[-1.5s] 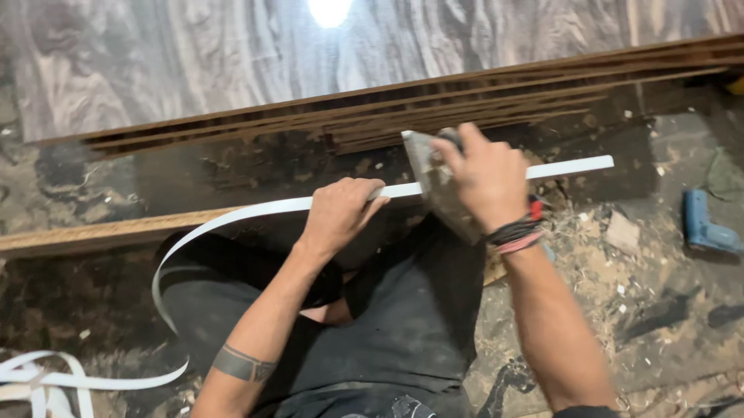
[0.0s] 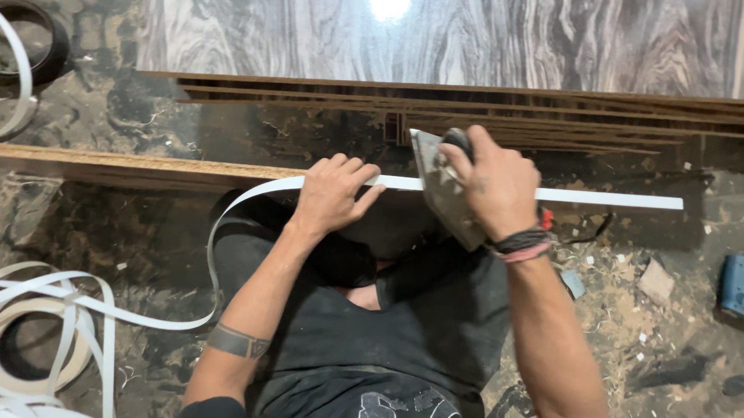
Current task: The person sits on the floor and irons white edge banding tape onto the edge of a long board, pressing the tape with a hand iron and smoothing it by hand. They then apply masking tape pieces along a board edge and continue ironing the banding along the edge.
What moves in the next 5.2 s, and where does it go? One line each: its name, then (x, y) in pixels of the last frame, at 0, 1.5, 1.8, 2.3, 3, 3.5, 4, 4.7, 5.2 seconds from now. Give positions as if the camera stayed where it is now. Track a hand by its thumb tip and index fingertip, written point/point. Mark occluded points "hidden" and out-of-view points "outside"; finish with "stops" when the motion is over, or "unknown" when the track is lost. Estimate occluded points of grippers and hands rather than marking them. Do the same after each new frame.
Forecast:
metal hand iron with black handle: (449, 186) (535, 263) (540, 274) stops
long wooden board: (331, 186) (398, 198) (397, 194) (368, 196) (353, 192) (353, 191) (380, 194) (375, 193) (372, 195)
white edge banding tape: (291, 183) (377, 188) (379, 188) (382, 189) (292, 187) (290, 187) (375, 188) (357, 186) (372, 190)
left hand: (382, 187)/(375, 175) (369, 191)/(364, 179) (370, 190)/(365, 178) (376, 194)/(370, 178) (377, 195)/(369, 180) (374, 194)/(370, 177) (368, 196)/(362, 180) stops
right hand: (443, 147)/(472, 147) (522, 249)/(528, 258) (655, 217)/(695, 208) (651, 173)/(648, 169) (397, 185)/(393, 139) (352, 218)/(359, 155) (652, 155)/(649, 138) (353, 162)/(366, 112) (664, 153)/(670, 132)

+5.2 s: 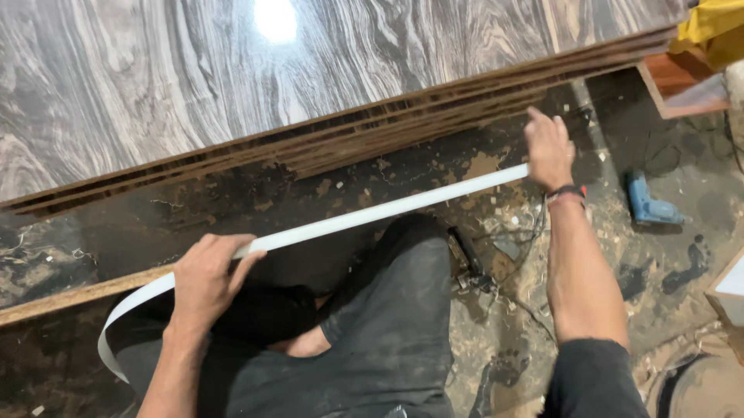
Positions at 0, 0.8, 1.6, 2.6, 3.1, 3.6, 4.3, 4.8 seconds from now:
long wooden board: (267, 248) (278, 245) (276, 247) (233, 258) (208, 266) (215, 267) (295, 234) (277, 244)
white edge banding tape: (265, 244) (274, 240) (272, 241) (186, 273) (175, 274) (207, 257) (216, 232) (205, 247)
left hand: (260, 252)/(249, 237) (262, 252)/(251, 239) (263, 252)/(252, 238) (269, 250)/(256, 237) (274, 246)/(255, 236) (183, 278)/(179, 257) (14, 301)/(18, 281) (2, 308)/outside
right hand: (522, 116)/(524, 94) (549, 155)/(548, 157) (548, 150)/(557, 159) (442, 166)/(438, 161) (251, 230)/(237, 174) (278, 245)/(249, 208) (443, 195)/(432, 160) (399, 204)/(393, 192)

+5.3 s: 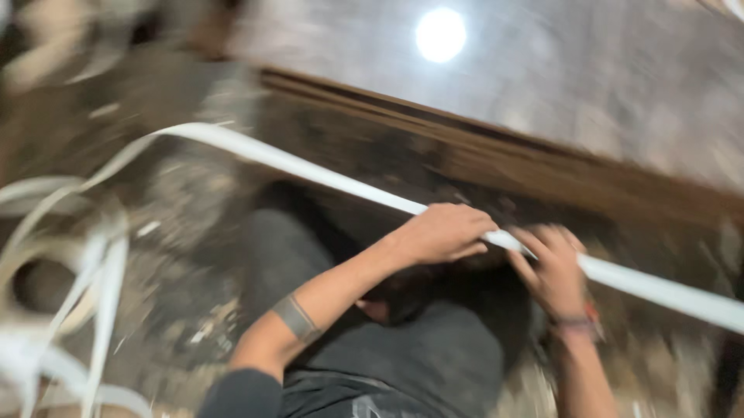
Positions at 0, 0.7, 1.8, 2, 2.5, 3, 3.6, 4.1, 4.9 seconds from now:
metal hand iron with black handle: hidden (543, 318) (640, 283) (584, 257) (682, 291) (614, 271) (505, 230) (683, 296) (459, 218)
long wooden board: (465, 238) (497, 239) (470, 236) (464, 234) (473, 235) (464, 235) (442, 226) (459, 232) (412, 219)
white edge banding tape: (389, 200) (527, 245) (438, 216) (435, 216) (437, 216) (432, 215) (364, 188) (452, 220) (328, 176)
left hand: (486, 249)/(494, 230) (509, 248)/(511, 243) (508, 249)/(508, 245) (507, 249)/(508, 245) (509, 246)/(505, 244) (504, 247)/(500, 242) (436, 218)/(429, 215) (436, 222)/(430, 216) (400, 210)/(395, 202)
right hand: (508, 252)/(513, 231) (536, 295)/(542, 297) (656, 235)/(665, 255) (589, 218)/(604, 238) (711, 248)/(726, 268) (634, 236)/(649, 250) (511, 199)/(532, 200) (721, 263)/(735, 278) (466, 185)/(484, 185)

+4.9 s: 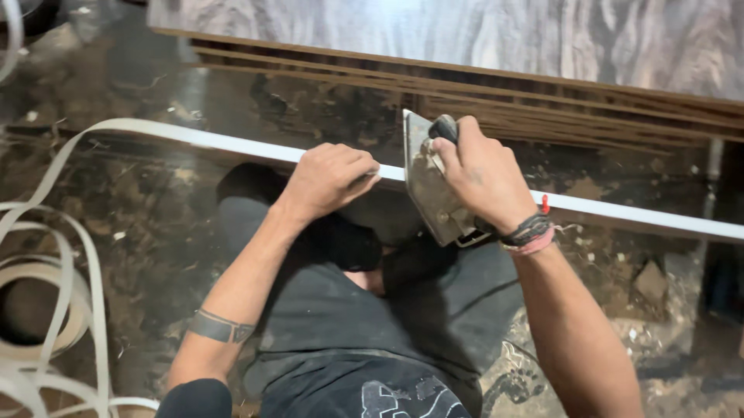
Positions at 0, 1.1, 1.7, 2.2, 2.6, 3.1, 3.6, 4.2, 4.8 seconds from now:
metal hand iron with black handle: (437, 180) (577, 200) (601, 205) (398, 173) (524, 186) (699, 243) (620, 342) (540, 266) (540, 270)
long wooden board: (389, 186) (402, 184) (427, 189) (368, 179) (434, 188) (459, 193) (475, 197) (482, 200) (446, 191)
white edge banding tape: (291, 154) (358, 165) (363, 168) (356, 165) (365, 167) (402, 174) (420, 180) (422, 182) (376, 171)
left hand: (375, 178)/(369, 171) (345, 170)/(338, 162) (344, 171)/(336, 164) (345, 170)/(339, 160) (342, 171)/(335, 160) (336, 169)/(332, 158) (327, 169)/(323, 161) (322, 170)/(315, 162) (338, 172)/(336, 159)
right hand: (441, 141)/(461, 137) (601, 167)/(625, 171) (630, 168)/(650, 174) (395, 138)/(423, 137) (525, 156)/(552, 156) (728, 217)/(741, 225) (616, 319)/(637, 324) (530, 234)/(533, 238) (599, 163)/(596, 152)

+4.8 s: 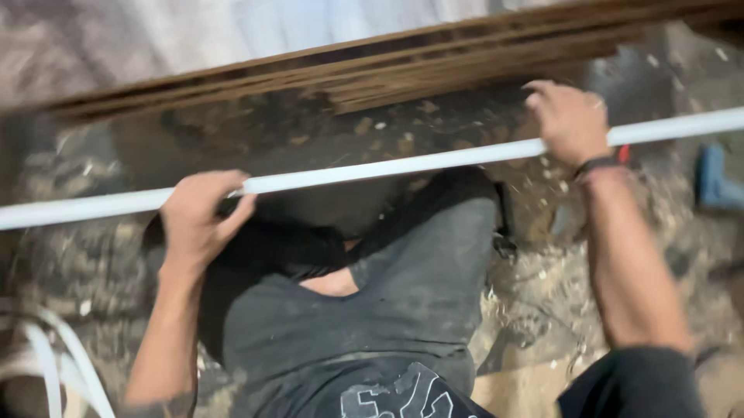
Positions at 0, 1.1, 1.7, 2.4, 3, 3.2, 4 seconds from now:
long wooden board: (372, 178) (345, 184) (370, 178) (370, 179) (367, 175) (358, 182) (372, 181)
white edge banding tape: (291, 180) (149, 201) (293, 180) (307, 180) (259, 184) (288, 183) (237, 190)
left hand: (250, 193)/(241, 182) (246, 198)/(237, 181) (249, 197)/(237, 190) (246, 199)/(235, 190) (245, 197)/(234, 183) (247, 199)/(235, 184) (231, 203)/(223, 179)
right hand: (529, 97)/(525, 84) (234, 202)/(208, 154) (498, 115)/(489, 110) (491, 177)/(504, 108) (239, 172)/(250, 167) (366, 140)/(357, 129) (263, 194)/(234, 161)

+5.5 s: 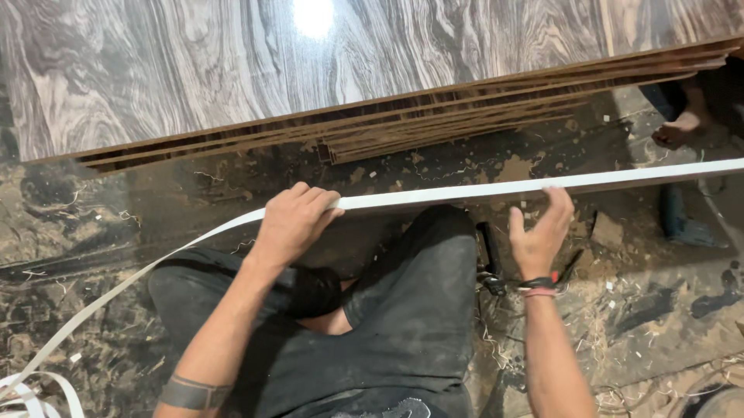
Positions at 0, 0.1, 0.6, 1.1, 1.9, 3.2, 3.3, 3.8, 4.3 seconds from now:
metal hand iron with black handle: (489, 258) (489, 258) (492, 265) (585, 239) (410, 194) (391, 196) (364, 198) (446, 187) (494, 185)
long wooden board: (465, 200) (467, 198) (470, 199) (484, 198) (497, 198) (363, 207) (339, 209) (395, 205) (398, 204)
white edge banding tape: (351, 202) (348, 203) (388, 198) (402, 198) (283, 208) (249, 215) (232, 220) (221, 222) (209, 226)
left hand: (339, 214)/(334, 202) (331, 215)/(328, 200) (380, 216)/(378, 189) (391, 208)/(386, 194) (367, 209)/(362, 196) (334, 208)/(329, 196) (319, 209)/(313, 196) (309, 212)/(302, 200) (295, 211)/(289, 201)
right hand: (511, 212)/(542, 186) (517, 217)/(549, 202) (489, 227)/(493, 230) (624, 195)/(618, 218) (408, 148)/(427, 155) (394, 151)/(405, 160) (358, 154)/(376, 158) (467, 145)/(470, 162) (521, 141)/(524, 153)

